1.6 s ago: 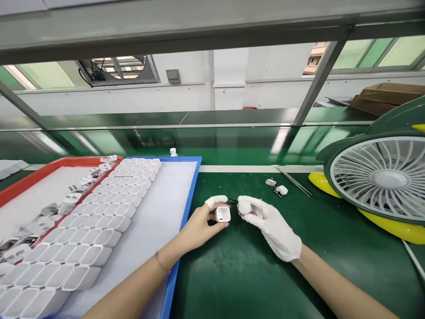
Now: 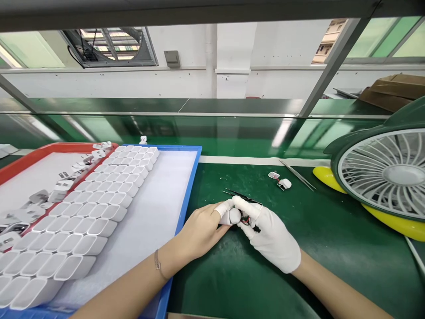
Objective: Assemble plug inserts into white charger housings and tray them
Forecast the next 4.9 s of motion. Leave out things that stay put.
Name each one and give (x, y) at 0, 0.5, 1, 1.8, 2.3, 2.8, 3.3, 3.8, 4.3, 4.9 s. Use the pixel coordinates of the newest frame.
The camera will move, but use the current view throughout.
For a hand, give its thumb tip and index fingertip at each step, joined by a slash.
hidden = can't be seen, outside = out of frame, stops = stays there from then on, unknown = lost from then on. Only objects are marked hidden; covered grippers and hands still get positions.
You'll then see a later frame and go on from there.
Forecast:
white charger housing: (226, 217) (222, 209) (222, 208) (226, 213) (232, 219) (230, 216) (228, 214) (230, 218) (235, 219) (240, 225)
plug insert with circuit board: (241, 217) (252, 204) (258, 223) (250, 211) (245, 220) (246, 215) (251, 214) (252, 220) (258, 222) (243, 204)
left hand: (231, 222)/(234, 208) (228, 215)/(227, 192) (227, 214)/(226, 192) (230, 220)/(229, 187) (238, 224)/(240, 204) (236, 224)/(233, 206) (234, 221)/(232, 205) (233, 225)/(232, 205) (237, 228)/(247, 214) (247, 230)/(240, 222)
right hand: (245, 220)/(234, 200) (250, 211)/(242, 191) (243, 234)/(235, 218) (252, 214)/(250, 190) (249, 222)/(242, 194) (246, 221)/(239, 193) (253, 219)/(252, 196) (254, 223)/(248, 203) (252, 233)/(260, 191) (242, 232)/(246, 213)

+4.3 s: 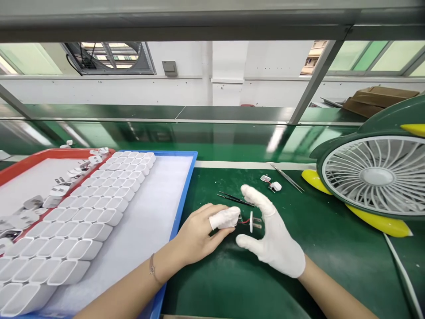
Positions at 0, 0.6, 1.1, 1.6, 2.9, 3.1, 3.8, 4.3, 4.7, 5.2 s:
white charger housing: (228, 220) (232, 224) (226, 220) (232, 228) (191, 196) (185, 193) (195, 199) (206, 198) (214, 206) (219, 208)
plug insert with circuit board: (248, 222) (234, 205) (233, 232) (241, 239) (181, 183) (178, 183) (181, 189) (187, 196) (198, 198) (202, 201)
black tweezers: (236, 199) (236, 199) (236, 199) (236, 199) (236, 199) (236, 199) (236, 199) (231, 208) (249, 216) (245, 213)
left hand: (230, 228)/(238, 214) (238, 229)/(232, 222) (225, 230)/(215, 202) (228, 231)/(241, 213) (186, 185)/(189, 186) (180, 183)/(186, 184) (192, 187)/(197, 194) (203, 195)/(198, 192) (209, 198)/(214, 200) (215, 202)/(220, 204)
right hand: (243, 232)/(250, 192) (233, 231)/(236, 213) (231, 232)/(246, 201) (246, 213)/(235, 200) (242, 210)/(237, 201) (242, 211)/(237, 202) (234, 210)/(233, 188) (237, 209)/(233, 205) (241, 218)/(235, 207) (239, 214)/(234, 196)

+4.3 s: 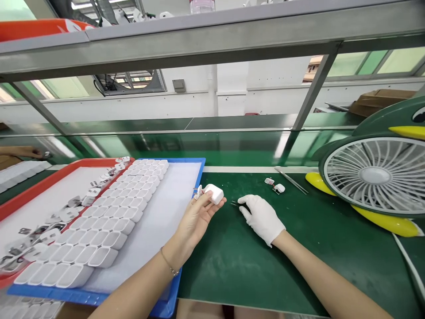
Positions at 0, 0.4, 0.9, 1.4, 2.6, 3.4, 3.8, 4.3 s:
white charger housing: (214, 194) (222, 201) (226, 204) (230, 205) (231, 209) (233, 210) (228, 206) (229, 205)
plug insert with circuit board: (199, 192) (207, 195) (212, 197) (216, 198) (221, 204) (221, 208) (214, 203) (213, 201)
black tweezers: (236, 204) (250, 207) (247, 205) (246, 212) (243, 225) hidden hidden (242, 212)
left hand: (212, 191)/(208, 190) (217, 195)/(222, 197) (222, 199)/(227, 200) (227, 200)/(233, 201) (237, 208)/(232, 205) (239, 209)/(233, 208) (232, 203)/(227, 201) (226, 198)/(232, 201)
right hand: (243, 207)/(239, 204) (246, 212)/(241, 204) (244, 208)/(239, 194) (240, 214)/(237, 196) (237, 227)/(229, 205) (244, 227)/(224, 212) (240, 228)/(227, 209) (237, 215)/(237, 194)

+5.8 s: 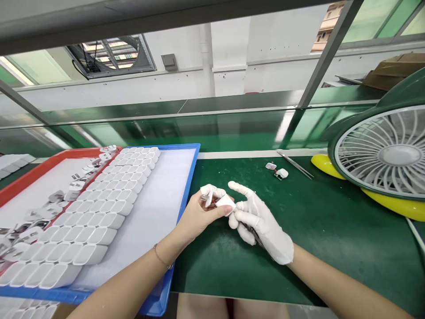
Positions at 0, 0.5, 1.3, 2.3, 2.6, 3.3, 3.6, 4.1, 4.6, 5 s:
white charger housing: (226, 206) (229, 207) (212, 192) hidden hidden hidden hidden hidden hidden hidden
plug insert with circuit board: (209, 198) (212, 201) (193, 189) hidden hidden hidden hidden hidden hidden hidden
black tweezers: (254, 236) (259, 237) hidden hidden hidden (295, 240) stops
white charger housing: hidden hidden hidden hidden hidden hidden hidden (81, 245) (217, 204) (218, 205)
plug insert with circuit board: (278, 171) (278, 171) (278, 171) (278, 171) (278, 171) (269, 167) (264, 168) (257, 169) (248, 190) (260, 210)
left hand: (232, 209)/(224, 201) (236, 211)/(225, 205) (206, 182)/(212, 188) (8, 178)/(10, 178) unknown

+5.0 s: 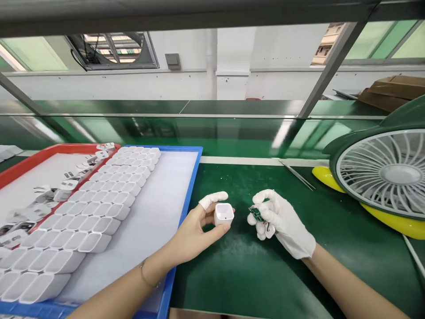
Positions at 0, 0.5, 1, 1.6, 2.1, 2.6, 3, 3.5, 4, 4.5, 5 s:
black tweezers: (302, 255) (302, 255) (302, 255) (302, 255) (302, 255) (302, 255) (302, 255) (302, 255) (298, 245) (277, 232) (259, 221)
white charger housing: (224, 214) (226, 220) (225, 225) (231, 227) (233, 227) (234, 231) (228, 224) (232, 236) (224, 214) (215, 205) (229, 227)
plug insert with circuit board: (260, 219) (252, 220) (246, 230) (250, 232) (241, 209) (235, 216) (236, 222) (247, 248) (230, 203) (221, 194) (246, 227)
left hand: (227, 225)/(227, 200) (227, 228)/(230, 206) (224, 234)/(226, 214) (230, 237)/(244, 228) (239, 229)/(239, 215) (243, 237)/(237, 232) (233, 237)/(241, 228) (226, 240)/(238, 224) (232, 222)/(215, 202) (226, 212)/(219, 195) (236, 238)/(237, 217)
right hand: (256, 209)/(256, 200) (249, 225)/(245, 204) (249, 231)/(244, 206) (243, 234)/(239, 202) (234, 234)/(243, 213) (240, 233)/(240, 225) (237, 239)/(247, 206) (245, 255)/(241, 252) (264, 207)/(267, 200) (264, 221)/(268, 221) (252, 222)/(249, 219)

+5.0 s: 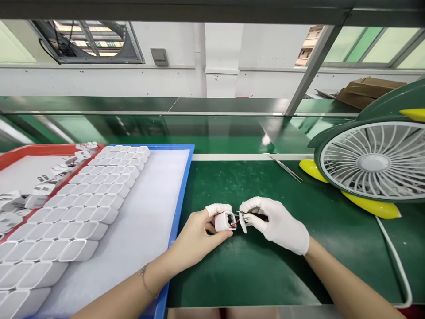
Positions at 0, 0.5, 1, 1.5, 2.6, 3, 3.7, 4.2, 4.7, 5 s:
black tweezers: (252, 214) (250, 211) (254, 219) (258, 217) (238, 224) (238, 224) (238, 224) (238, 224) (238, 224) hidden
plug insert with circuit board: (240, 222) (239, 221) (241, 230) (241, 227) (234, 220) (236, 215) (236, 214) (237, 213) (237, 213) (240, 220)
left hand: (231, 232)/(231, 212) (231, 231)/(233, 211) (231, 236)/(236, 217) (231, 234)/(234, 213) (221, 233)/(227, 222) (218, 228)/(229, 213) (218, 228)/(225, 208) (221, 227)/(227, 201) (218, 227)/(224, 204) (220, 230)/(227, 205)
right hand: (246, 216)/(243, 213) (244, 215)/(240, 212) (244, 223)/(241, 222) (247, 215)/(242, 216) (256, 242)/(236, 231) (255, 230)/(241, 225) (257, 225)/(241, 218) (256, 225)/(242, 219) (254, 228)/(245, 222) (256, 221)/(245, 218)

